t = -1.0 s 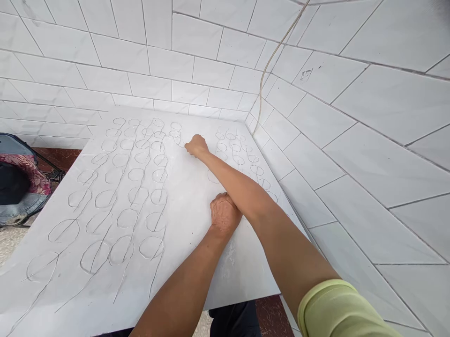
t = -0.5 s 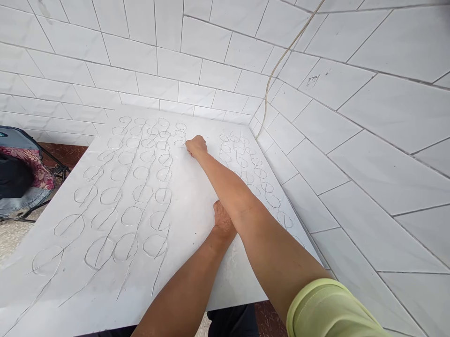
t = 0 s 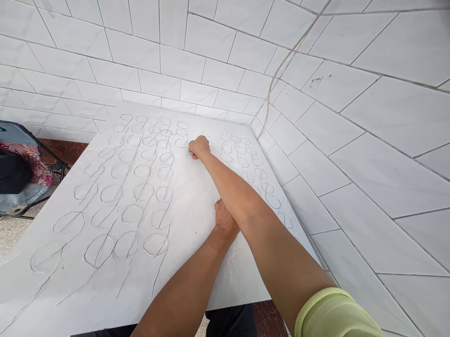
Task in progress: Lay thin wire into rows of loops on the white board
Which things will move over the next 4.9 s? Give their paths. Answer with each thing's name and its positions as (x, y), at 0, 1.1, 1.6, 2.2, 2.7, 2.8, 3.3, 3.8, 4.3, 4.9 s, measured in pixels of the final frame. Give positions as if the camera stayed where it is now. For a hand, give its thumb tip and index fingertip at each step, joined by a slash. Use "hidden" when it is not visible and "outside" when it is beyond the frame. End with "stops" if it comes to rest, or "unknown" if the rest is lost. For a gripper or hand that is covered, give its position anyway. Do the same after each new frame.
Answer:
thin wire loop with tail: hidden (219, 175) (205, 172) (188, 160) (185, 155) stops
left hand: (236, 214)/(237, 213) (239, 200)/(238, 203) (239, 200)/(238, 203) (236, 203)/(239, 206) (237, 208)/(239, 211) (236, 209)/(238, 211) (236, 211)/(237, 212) (239, 209)/(240, 209) stops
right hand: (190, 149)/(190, 148) (223, 173)/(225, 174) (219, 171)/(218, 170) (202, 169)/(202, 168) (196, 167)/(195, 165) (195, 166)/(194, 164) (193, 164)/(194, 166) stops

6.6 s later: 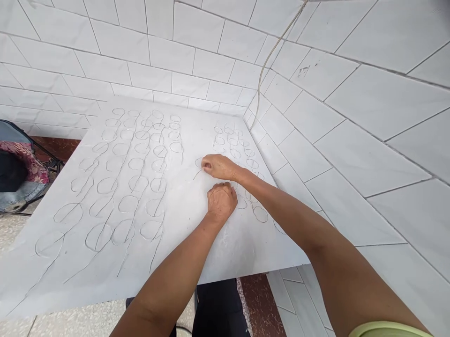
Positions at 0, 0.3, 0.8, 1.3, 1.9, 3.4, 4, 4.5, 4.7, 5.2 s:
thin wire loop with tail: (200, 164) (201, 164) (195, 166) (184, 166) (178, 161) stops
thin wire loop with tail: hidden hidden hidden hidden hidden (217, 167) (205, 170) (193, 175) (192, 176) (179, 173)
left hand: (230, 190)/(229, 193) (230, 190)/(230, 193) (229, 192)/(231, 197) (228, 195)/(230, 198) (229, 197)/(229, 199) (236, 190)/(233, 199) stops
right hand: (206, 167)/(207, 171) (209, 164)/(212, 166) (202, 164)/(204, 166) (194, 164)/(194, 165) (187, 161)/(187, 162) (224, 166)/(224, 167) (210, 164)/(208, 164) (205, 173)/(206, 171) (201, 173)/(201, 173) (190, 173)/(189, 173)

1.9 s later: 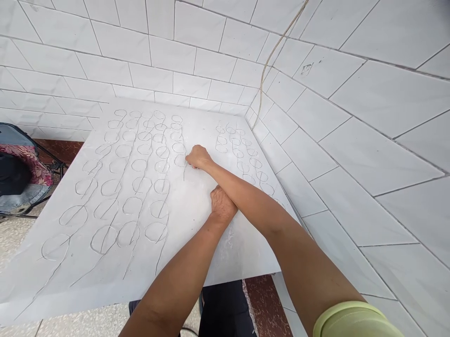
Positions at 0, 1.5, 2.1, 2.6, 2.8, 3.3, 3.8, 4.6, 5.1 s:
thin wire loop with tail: hidden (221, 167) (208, 169) (196, 175) (196, 177) (182, 173) stops
thin wire loop with tail: hidden hidden hidden hidden hidden hidden hidden (241, 189) (215, 177)
left hand: (233, 197)/(233, 199) (240, 190)/(237, 199) (240, 191)/(237, 199) (239, 192)/(237, 199) (239, 192)/(238, 200) (236, 197)/(238, 201) (236, 197)/(237, 202) (261, 207)/(253, 218) (260, 213)/(252, 222)
right hand: (190, 161)/(190, 162) (227, 165)/(227, 167) (213, 164)/(212, 164) (208, 173)/(210, 171) (205, 173)/(204, 173) (193, 173)/(192, 173) (192, 170)/(198, 171) (248, 186)/(240, 188) (232, 182)/(238, 184)

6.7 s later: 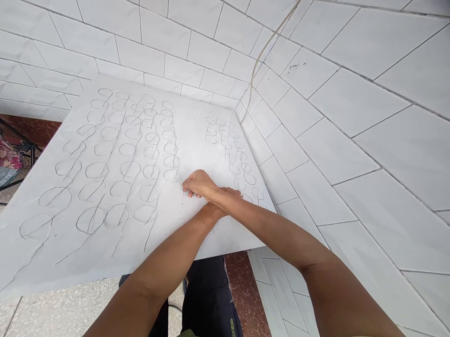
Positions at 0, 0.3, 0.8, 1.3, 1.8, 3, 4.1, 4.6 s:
thin wire loop with tail: hidden hidden hidden hidden (219, 211) (209, 217) (171, 194) (171, 194)
right hand: (185, 190)/(186, 188) (186, 188)/(187, 189) (266, 181)/(263, 184) (267, 220)/(264, 219) (224, 215)/(220, 216) (222, 218)/(217, 215) (205, 203)/(199, 201) (206, 204)/(200, 201)

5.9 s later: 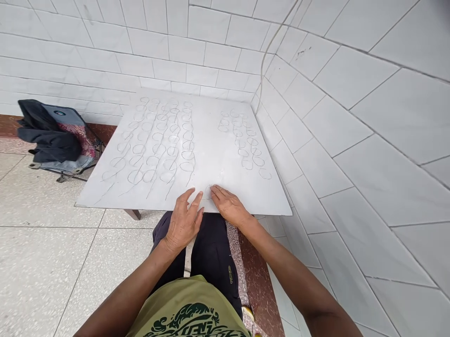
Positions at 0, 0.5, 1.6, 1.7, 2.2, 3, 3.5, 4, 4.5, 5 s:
thin wire loop with tail: (210, 192) (202, 192) (207, 196) (208, 196) (198, 192) (187, 179) stops
left hand: (201, 210)/(203, 193) (196, 210)/(200, 204) (164, 209)/(167, 202) (161, 209)/(164, 203) (192, 213)/(189, 200) (187, 195)/(188, 197) (187, 195)/(188, 196) (187, 194)/(187, 197) (188, 194)/(187, 193) (186, 309)/(205, 292)
right hand: (218, 200)/(206, 194) (211, 200)/(199, 193) (213, 203)/(204, 197) (213, 203)/(204, 197) (209, 200)/(197, 194) (198, 185)/(187, 181) (207, 181)/(197, 175) (208, 180)/(200, 176) (208, 179)/(201, 175) (209, 178)/(202, 172)

